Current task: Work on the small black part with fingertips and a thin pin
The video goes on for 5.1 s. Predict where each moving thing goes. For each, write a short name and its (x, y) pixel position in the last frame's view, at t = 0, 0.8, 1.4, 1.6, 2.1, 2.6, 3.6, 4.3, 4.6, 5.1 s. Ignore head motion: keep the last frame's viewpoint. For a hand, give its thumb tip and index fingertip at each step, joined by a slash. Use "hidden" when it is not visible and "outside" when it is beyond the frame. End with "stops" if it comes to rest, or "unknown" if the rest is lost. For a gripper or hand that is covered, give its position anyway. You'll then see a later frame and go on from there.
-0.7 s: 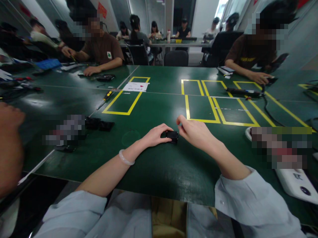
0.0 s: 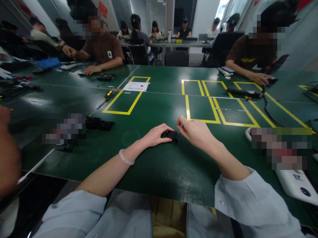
right hand: (179, 126)/(180, 126) (178, 127)/(180, 127) (183, 120)/(182, 120) (183, 121)/(182, 121) (182, 123)/(181, 123) (182, 123)/(181, 122) (181, 124)/(180, 124) (181, 124)/(181, 124) (182, 123)/(181, 122) (183, 120)/(183, 120)

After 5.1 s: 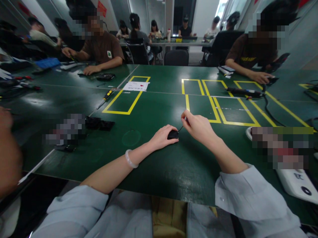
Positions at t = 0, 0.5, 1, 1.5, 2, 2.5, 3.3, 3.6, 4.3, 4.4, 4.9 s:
right hand: (183, 119)/(183, 119) (182, 120)/(183, 119) (182, 123)/(184, 124) (180, 120)/(184, 121) (183, 119)/(183, 120) (181, 119)/(182, 119) (180, 122)/(179, 122) (177, 122)/(179, 123) (182, 122)/(180, 120) (182, 121)/(182, 121) (179, 121)/(183, 122)

